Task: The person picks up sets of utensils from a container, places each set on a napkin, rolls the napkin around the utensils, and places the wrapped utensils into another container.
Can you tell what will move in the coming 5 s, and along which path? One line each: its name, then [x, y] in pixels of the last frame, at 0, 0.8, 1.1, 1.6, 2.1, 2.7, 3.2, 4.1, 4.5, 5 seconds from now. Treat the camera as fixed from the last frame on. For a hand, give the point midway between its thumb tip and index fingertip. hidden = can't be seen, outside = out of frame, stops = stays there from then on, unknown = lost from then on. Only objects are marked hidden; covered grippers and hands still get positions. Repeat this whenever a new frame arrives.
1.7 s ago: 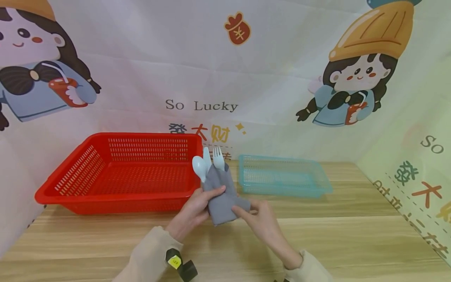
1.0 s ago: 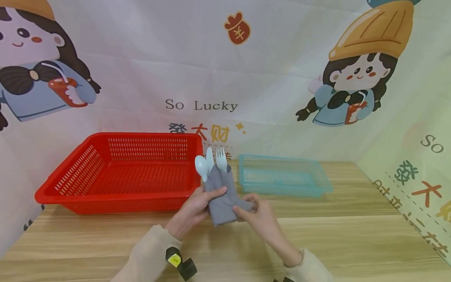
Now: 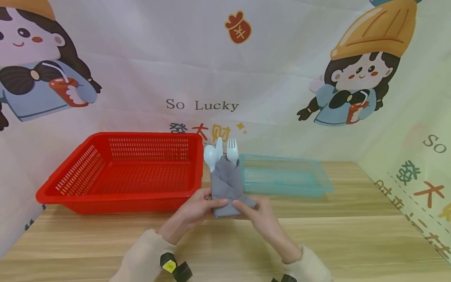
right hand: [227, 198] [222, 204] [228, 199] [233, 200] [233, 200] [235, 193] [230, 196] [233, 194] [232, 193] [222, 203]

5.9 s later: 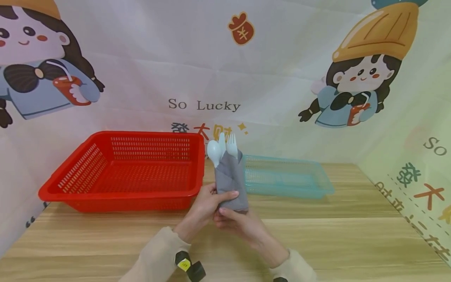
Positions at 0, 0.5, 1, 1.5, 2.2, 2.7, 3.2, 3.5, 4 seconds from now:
gray napkin bundle with plastic utensils: [230, 176] [229, 174] [227, 175] [230, 179] [232, 180] [227, 180] [226, 187] [227, 190] [212, 182]
left hand: [229, 186] [228, 182] [227, 185] [228, 187] [228, 188] [225, 189] [224, 193] [222, 196] [206, 188]
right hand: [215, 205] [216, 204] [227, 193] [231, 193] [232, 193] [233, 195] [232, 198] [232, 198] [236, 190]

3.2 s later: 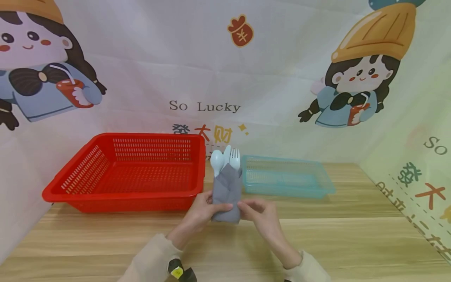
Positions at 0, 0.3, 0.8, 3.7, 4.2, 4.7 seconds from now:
gray napkin bundle with plastic utensils: [227, 187] [227, 190] [213, 182] hidden hidden hidden
left hand: [225, 193] [223, 197] [207, 188] unknown
right hand: [232, 198] [233, 198] [236, 191] [196, 174] [196, 174] unknown

